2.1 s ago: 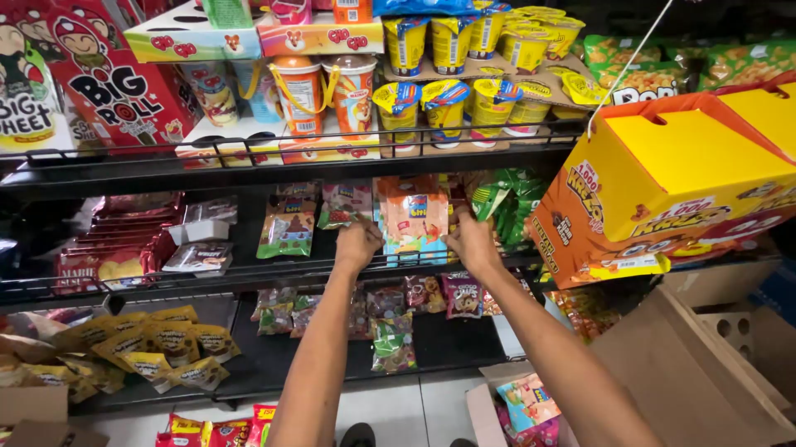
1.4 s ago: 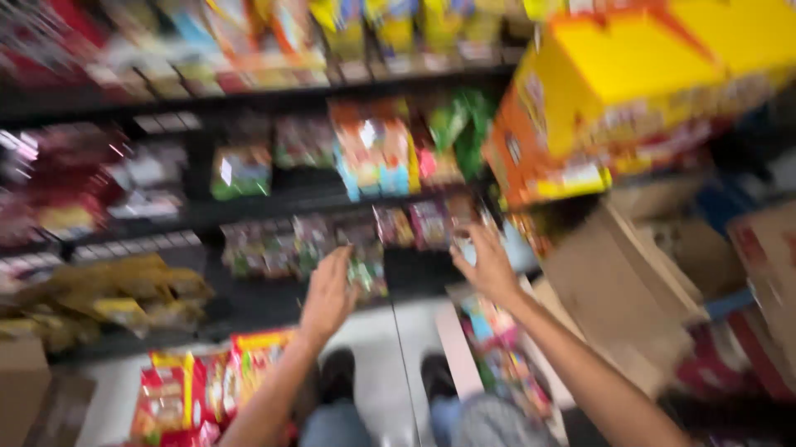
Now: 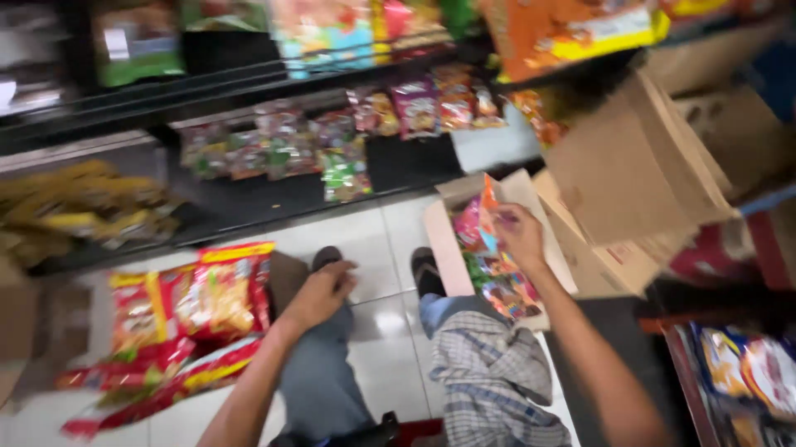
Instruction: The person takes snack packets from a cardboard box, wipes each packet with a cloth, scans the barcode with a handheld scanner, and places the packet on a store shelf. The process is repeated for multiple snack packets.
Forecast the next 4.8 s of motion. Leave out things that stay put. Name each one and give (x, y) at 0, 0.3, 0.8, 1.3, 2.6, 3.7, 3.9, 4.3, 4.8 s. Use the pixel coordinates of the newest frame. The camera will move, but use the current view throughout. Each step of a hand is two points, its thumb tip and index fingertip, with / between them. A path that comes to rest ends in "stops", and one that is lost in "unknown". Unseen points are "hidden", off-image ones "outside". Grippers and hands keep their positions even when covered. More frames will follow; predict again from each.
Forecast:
orange and blue snack packet: (489, 214) (407, 314) outside outside outside outside outside outside outside
checkered cloth: (495, 379) (495, 379) (495, 379) (495, 379) outside outside outside outside outside
left hand: (353, 281)/(353, 268) (317, 297)/(313, 263) outside/(328, 436) outside/(315, 415) outside/(249, 409) outside/(288, 437) outside/(247, 444) outside/(327, 413) outside
right hand: (495, 220)/(495, 212) (453, 280)/(453, 272) outside/(371, 430) outside/(386, 432) outside/(492, 430) outside outside outside outside

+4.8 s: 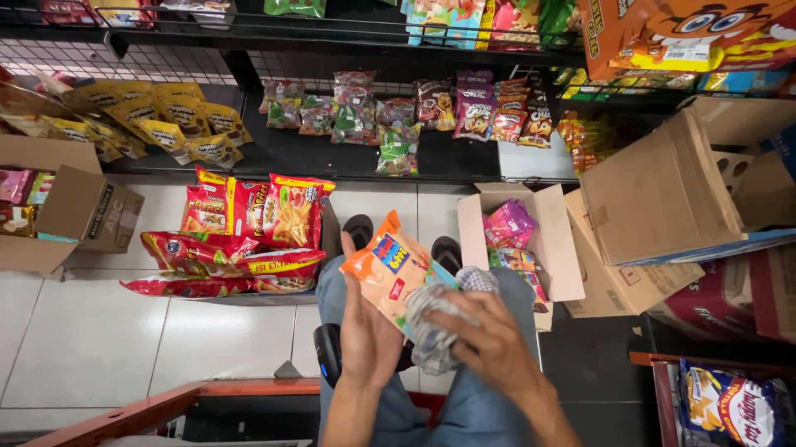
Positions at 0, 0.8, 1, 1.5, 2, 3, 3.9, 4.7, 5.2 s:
orange and blue snack packet: (396, 273) (420, 290) (415, 287) (396, 275) (379, 264) (426, 301) (425, 293) (411, 309) (321, 295)
checkered cloth: (440, 320) (447, 288) (461, 307) (437, 259) (454, 313) (489, 287) (471, 295) (463, 290) (492, 314)
left hand: (343, 271)/(350, 234) (395, 296)/(385, 255) (364, 284)/(356, 243) (406, 291)/(423, 270) (315, 276)/(311, 238) (379, 275)/(410, 241) (398, 285)/(408, 252) (367, 285)/(372, 242) (257, 297)/(263, 251)
right hand: (458, 340)/(431, 313) (452, 275)/(463, 232) (462, 303)/(461, 267) (430, 280)/(431, 232) (471, 298)/(465, 274) (473, 300)/(496, 243) (478, 312)/(475, 275) (463, 311)/(466, 277) (486, 365)/(472, 311)

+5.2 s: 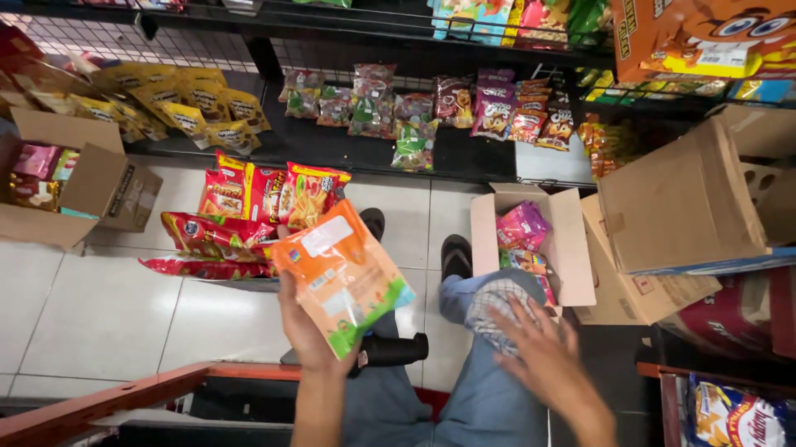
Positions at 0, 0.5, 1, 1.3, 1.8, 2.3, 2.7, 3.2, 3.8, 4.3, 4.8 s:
orange and blue snack packet: (341, 277) (291, 275) (302, 274) (310, 273) (312, 276) (315, 277) (312, 277) (271, 278) (305, 258) (443, 246) (521, 169)
checkered cloth: (504, 310) (519, 337) stops
black handheld barcode scanner: (379, 351) (332, 352) (374, 353) (385, 354) (387, 353) (386, 355) (377, 355) (346, 372) (354, 362) hidden hidden
left hand: (280, 274)/(285, 229) (231, 281)/(249, 233) (254, 295)/(270, 243) (263, 299)/(278, 241) (268, 298)/(284, 243) (274, 298)/(288, 250) (270, 296)/(283, 245) (212, 290)/(225, 246) (252, 260)/(284, 226) (408, 184)/(455, 175) (582, 156)/(595, 130)
right hand: (497, 359)/(486, 305) (362, 370)/(363, 324) (394, 381)/(397, 366) (399, 386)/(400, 378) (398, 383)/(400, 375) (396, 385)/(398, 366) (387, 383)/(388, 354) (368, 397)/(351, 348) (389, 368)/(391, 315) (474, 268)/(465, 240) (525, 211)/(531, 160)

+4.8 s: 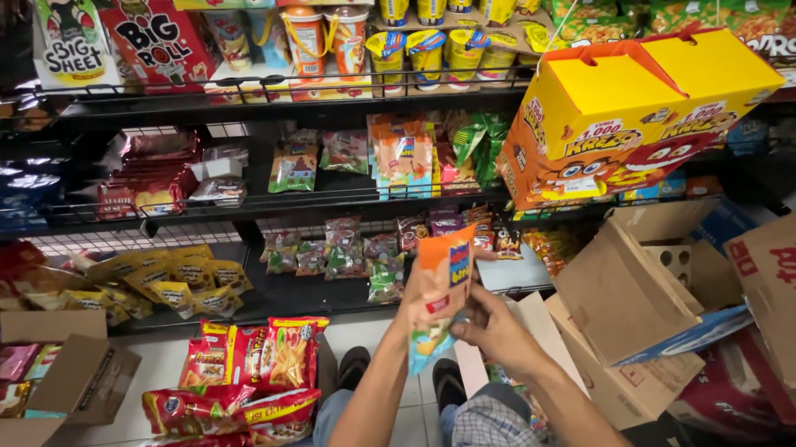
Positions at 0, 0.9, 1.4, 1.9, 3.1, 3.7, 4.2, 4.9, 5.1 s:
orange and blue snack packet: (439, 296) (434, 154) (416, 160) (418, 158) (415, 158) (416, 159) stops
left hand: (474, 280)/(483, 257) (412, 236)/(412, 199) (420, 229)/(415, 195) (434, 204)/(416, 191) (401, 189)/(390, 179) (400, 187)/(384, 179) (401, 209)/(407, 172) (397, 204)/(396, 175) (406, 191)/(381, 166)
right hand: (452, 329)/(450, 286) (451, 168)/(458, 167) (435, 171)/(441, 169) (433, 172)/(441, 169) (432, 182)/(439, 170) (403, 201)/(405, 181) (424, 193)/(416, 173) (425, 186)/(426, 164) (425, 192)/(420, 174)

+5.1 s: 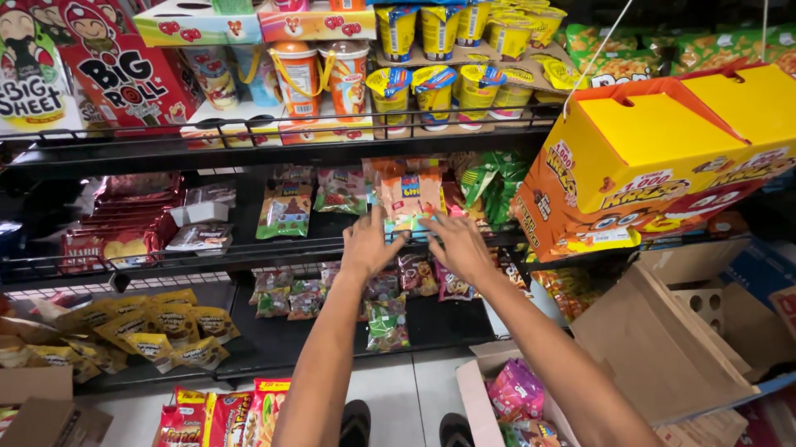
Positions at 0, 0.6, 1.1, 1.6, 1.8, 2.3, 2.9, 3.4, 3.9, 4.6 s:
green and brown snack packet: hidden hidden hidden hidden hidden hidden (550, 438) (540, 436) (540, 426) (519, 399)
left hand: (407, 236)/(380, 208) (416, 230)/(389, 228) (406, 227)/(375, 212) (394, 224)/(363, 211) (390, 229)/(360, 210) (410, 410)/(403, 370) (419, 446)/(415, 432) outside/(410, 440) stops
right hand: (429, 239)/(423, 219) (417, 233)/(417, 211) (418, 226)/(419, 204) (424, 236)/(417, 213) (433, 247)/(431, 222) (557, 410)/(559, 390) outside (552, 433)/(550, 429) outside/(575, 437) (569, 442)/(584, 444)

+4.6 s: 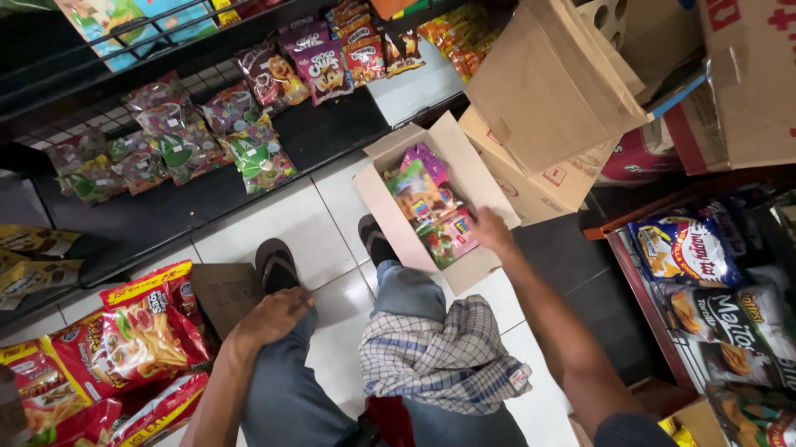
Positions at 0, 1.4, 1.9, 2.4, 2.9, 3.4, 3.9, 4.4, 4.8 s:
checkered cloth: (440, 358) (440, 358) (418, 349) (416, 307) (359, 298) (353, 345) (368, 355) (373, 312) (402, 314)
pink and green snack packet: (450, 237) (398, 377) (289, 429) (299, 418) (334, 438) (310, 376) (283, 439) outside (298, 346)
green and brown snack packet: (417, 192) (387, 239) stops
left hand: (310, 300)/(306, 296) (359, 445)/(375, 390) outside outside outside outside outside outside outside
right hand: (465, 220)/(479, 215) (425, 377)/(430, 372) outside/(385, 409) outside/(430, 397) (360, 433)/(361, 368) outside outside (352, 423)/(354, 370) outside/(406, 393)

